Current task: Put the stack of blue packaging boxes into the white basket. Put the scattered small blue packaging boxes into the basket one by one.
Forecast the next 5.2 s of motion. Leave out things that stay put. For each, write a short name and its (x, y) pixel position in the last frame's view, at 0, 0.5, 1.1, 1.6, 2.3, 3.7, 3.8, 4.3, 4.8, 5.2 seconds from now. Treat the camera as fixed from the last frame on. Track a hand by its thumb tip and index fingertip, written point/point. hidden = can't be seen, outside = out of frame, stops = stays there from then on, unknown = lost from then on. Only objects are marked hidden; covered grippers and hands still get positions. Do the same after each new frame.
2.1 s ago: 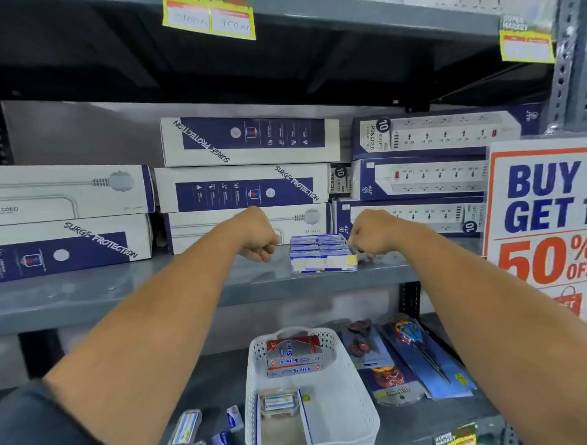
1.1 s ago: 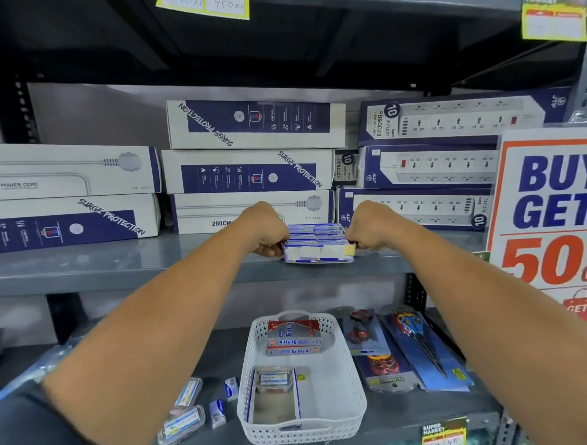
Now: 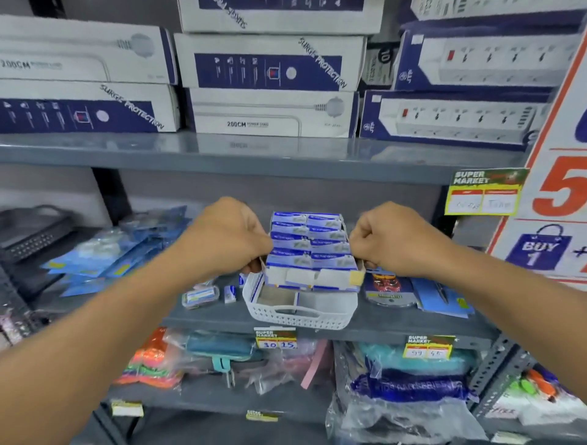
tray of stacked blue boxes: (310, 250) (321, 270) (321, 287) (322, 294) (311, 288) stops
small blue box: (243, 280) (243, 280) (243, 280) (243, 280) hidden (241, 281) (241, 281) (236, 245) (330, 303) hidden
left hand: (271, 246)/(267, 257) (289, 268)/(288, 277) (300, 286)/(298, 288) (300, 294)/(298, 287) (252, 268)/(254, 269) (151, 304)/(152, 306) (151, 305)/(152, 306) (148, 310)/(146, 305) (150, 314)/(144, 309) (154, 309)/(150, 303)
right hand: (357, 243)/(366, 261) (352, 267)/(364, 274) (345, 288)/(348, 290) (355, 296)/(349, 292) (326, 294)/(323, 280) (245, 279)/(239, 274) (246, 279)/(240, 274) (232, 250)/(236, 245) (319, 298)/(333, 293) (319, 305)/(329, 301)

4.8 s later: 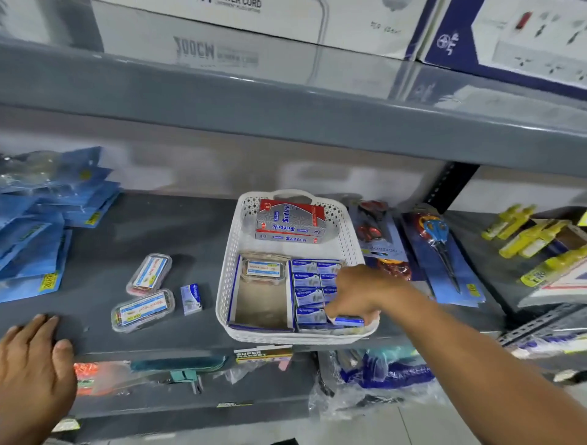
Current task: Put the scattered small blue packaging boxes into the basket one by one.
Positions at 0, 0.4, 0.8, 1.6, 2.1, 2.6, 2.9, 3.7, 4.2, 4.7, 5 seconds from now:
small blue box: (192, 298) (192, 298) (192, 298) (192, 298) (192, 298) (188, 299) (233, 251) hidden hidden (317, 291) (320, 297)
left hand: (57, 341)/(46, 327) (60, 340)/(53, 324) (64, 342)/(54, 325) (75, 337)/(65, 309) (92, 331)/(74, 304) (88, 333)/(72, 305) (94, 330)/(80, 313) (106, 337)/(99, 313) stops
right hand: (328, 311)/(352, 307) (326, 315)/(338, 308) (359, 310)/(353, 315) (344, 313)/(353, 319) (200, 303)/(192, 282) (201, 310)/(198, 293) (235, 273)/(235, 249) (306, 325)/(338, 330) (329, 316)/(329, 328) (319, 309)/(323, 291) (327, 308)/(324, 290)

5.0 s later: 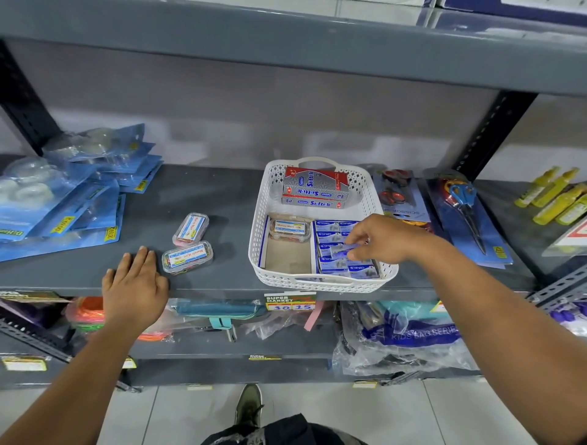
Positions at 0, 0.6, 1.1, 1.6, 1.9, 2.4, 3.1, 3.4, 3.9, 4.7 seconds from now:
small blue box: (341, 249) (344, 261) (336, 265) hidden hidden hidden hidden hidden (333, 242) hidden
right hand: (348, 256)/(346, 242) (360, 250)/(334, 251) (342, 261)/(326, 262) (334, 272)/(326, 270) (331, 271)/(326, 272) (332, 273)/(340, 268) (330, 269)/(334, 262) (336, 271)/(337, 264) (342, 241)/(336, 223) (359, 236)/(353, 225)

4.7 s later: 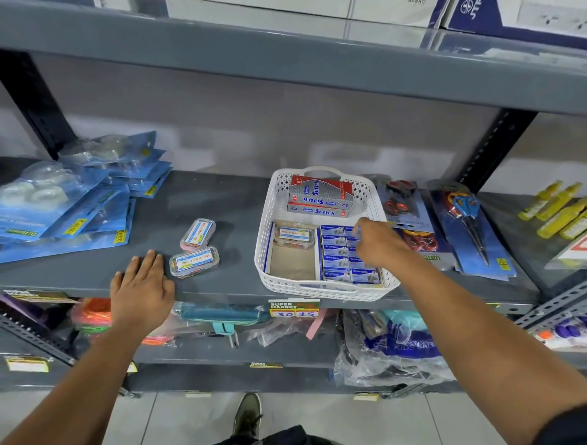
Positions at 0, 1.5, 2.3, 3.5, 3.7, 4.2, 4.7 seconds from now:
right hand: (363, 245)/(357, 234) (344, 272)/(342, 277) (340, 271)/(337, 272) (337, 276)/(330, 272) (338, 275)/(331, 270) (339, 279)/(332, 272) (342, 276)/(335, 275)

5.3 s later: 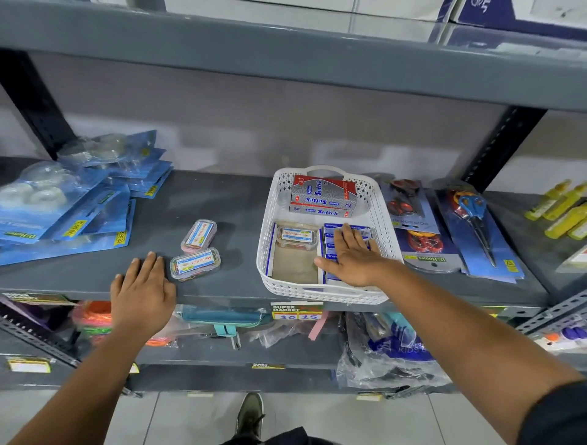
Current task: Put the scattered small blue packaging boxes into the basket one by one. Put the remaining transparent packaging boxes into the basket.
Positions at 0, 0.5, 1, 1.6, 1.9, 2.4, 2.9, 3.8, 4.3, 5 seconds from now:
transparent plastic box with label: (195, 264) (195, 264) (195, 265) (208, 269) (212, 252) (300, 245) (294, 252) stops
transparent plastic box with pink contents: (199, 236) (199, 236) (199, 236) (199, 236) (199, 236) (199, 236) (199, 236) (215, 220) (225, 210) (292, 268)
right hand: (317, 259)/(338, 230) (226, 244)/(222, 227) (212, 266)/(206, 251) (192, 268)/(218, 248) (222, 264)/(223, 242) (304, 261)/(302, 246) (300, 269)/(295, 240) (184, 244)/(188, 243) (229, 225)/(219, 193) (294, 278)/(287, 265)

